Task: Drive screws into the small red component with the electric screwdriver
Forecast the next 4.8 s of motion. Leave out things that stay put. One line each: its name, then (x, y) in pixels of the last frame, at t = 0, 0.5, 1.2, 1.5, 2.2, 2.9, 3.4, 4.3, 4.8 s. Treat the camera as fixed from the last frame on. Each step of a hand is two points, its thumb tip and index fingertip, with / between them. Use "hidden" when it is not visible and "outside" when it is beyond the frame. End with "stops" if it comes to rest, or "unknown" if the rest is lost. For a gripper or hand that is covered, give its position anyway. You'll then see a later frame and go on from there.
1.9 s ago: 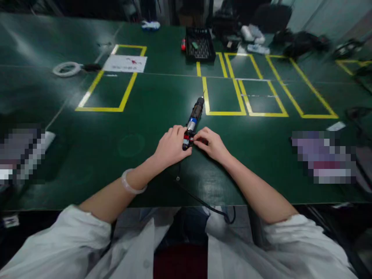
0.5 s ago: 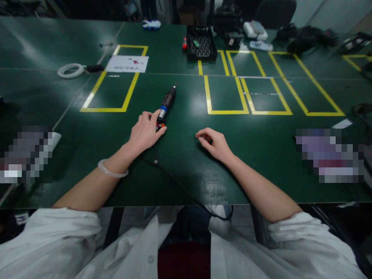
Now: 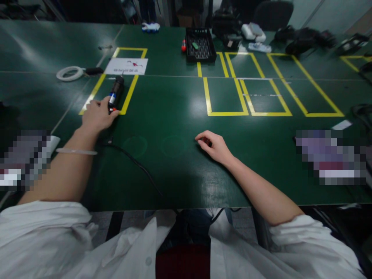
black electric screwdriver with blue band: (115, 95) (111, 95) (111, 95) (111, 95) (111, 95) (111, 95) (138, 104) (174, 116) (198, 125)
small red component: (115, 110) (114, 96) (195, 143) stops
left hand: (122, 108)/(112, 98) (120, 98)/(118, 99) (195, 147)/(198, 130) (194, 144)/(196, 131) (194, 145)/(194, 142) (193, 142)/(192, 139) unknown

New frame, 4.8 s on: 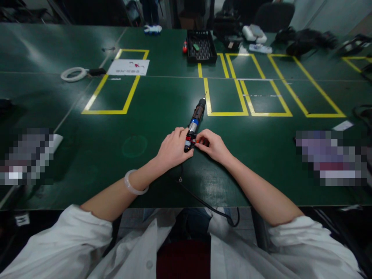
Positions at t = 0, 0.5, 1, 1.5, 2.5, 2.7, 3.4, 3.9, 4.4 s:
black electric screwdriver with blue band: (195, 123) (197, 122) (185, 119) (135, 100) (115, 95) stops
small red component: (194, 143) (194, 141) (178, 137) (130, 116) (158, 117) (188, 135) (195, 143) stops
left hand: (191, 149)/(190, 132) (196, 146)/(191, 127) (181, 138)/(176, 121) (137, 118)/(127, 106) (153, 112)/(155, 113) (187, 133)/(191, 127) (192, 145)/(198, 132) (192, 145)/(193, 141) (193, 145)/(192, 141)

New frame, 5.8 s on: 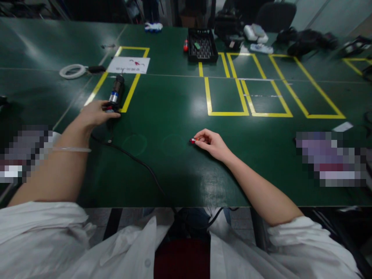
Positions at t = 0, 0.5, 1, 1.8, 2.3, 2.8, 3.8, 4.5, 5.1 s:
black electric screwdriver with blue band: hidden (160, 109) (194, 122) (193, 122) (197, 122) (156, 104) (121, 91) stops
small red component: (193, 141) (193, 142) (197, 142) (192, 141) (192, 140) (149, 123) hidden (193, 142) (194, 140)

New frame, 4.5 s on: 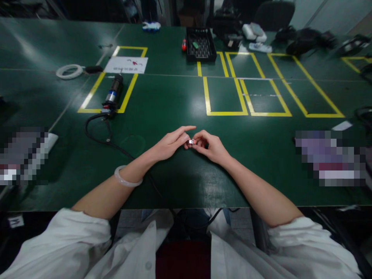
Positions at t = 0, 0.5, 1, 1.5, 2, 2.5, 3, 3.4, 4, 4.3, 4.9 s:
black electric screwdriver with blue band: (113, 93) (113, 93) (113, 93) (113, 93) (113, 93) (140, 104) (160, 112) (174, 117) (190, 124) (191, 124) (193, 122)
left hand: (190, 137)/(195, 129) (191, 144)/(194, 136) (192, 143)/(192, 142) (191, 142)/(191, 138) (180, 134)/(181, 119) unknown

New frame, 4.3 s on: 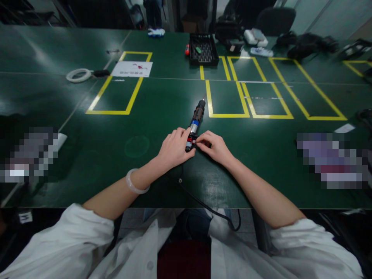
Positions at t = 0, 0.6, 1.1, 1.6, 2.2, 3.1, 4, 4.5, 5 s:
black electric screwdriver with blue band: (195, 124) (197, 122) (165, 112) (123, 99) stops
small red component: (194, 143) (195, 141) (161, 130) (122, 113) (122, 113) (141, 112) (196, 141) stops
left hand: (193, 147)/(190, 131) (195, 143)/(190, 128) (164, 132)/(157, 117) (127, 114)/(117, 106) (127, 113)/(116, 105) (140, 109)/(139, 107) (195, 145)/(196, 138) (196, 144)/(198, 140) (196, 142)/(195, 141)

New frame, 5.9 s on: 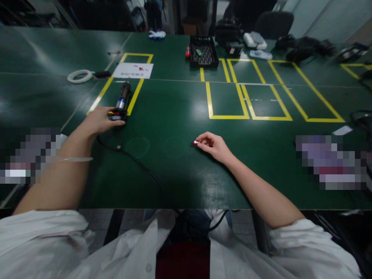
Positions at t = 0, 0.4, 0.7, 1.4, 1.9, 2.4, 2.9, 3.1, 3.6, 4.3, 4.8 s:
black electric screwdriver with blue band: (122, 101) (138, 107) (173, 117) (197, 125) (197, 124) (177, 120) (121, 102) (111, 99) (110, 99) (113, 101) (113, 101)
small red component: (195, 143) (194, 143) (195, 142) (197, 142) (196, 142) (172, 137) (118, 117) (115, 115) (106, 109) (195, 147) (195, 145)
left hand: (128, 122)/(119, 113) (145, 130)/(137, 116) (175, 142)/(170, 126) (194, 152)/(192, 133) (199, 145)/(191, 129) (176, 139)/(170, 122) (125, 117)/(115, 109) (119, 114)/(106, 108) (114, 110)/(107, 110) (196, 146)/(201, 131) (194, 147)/(200, 131)

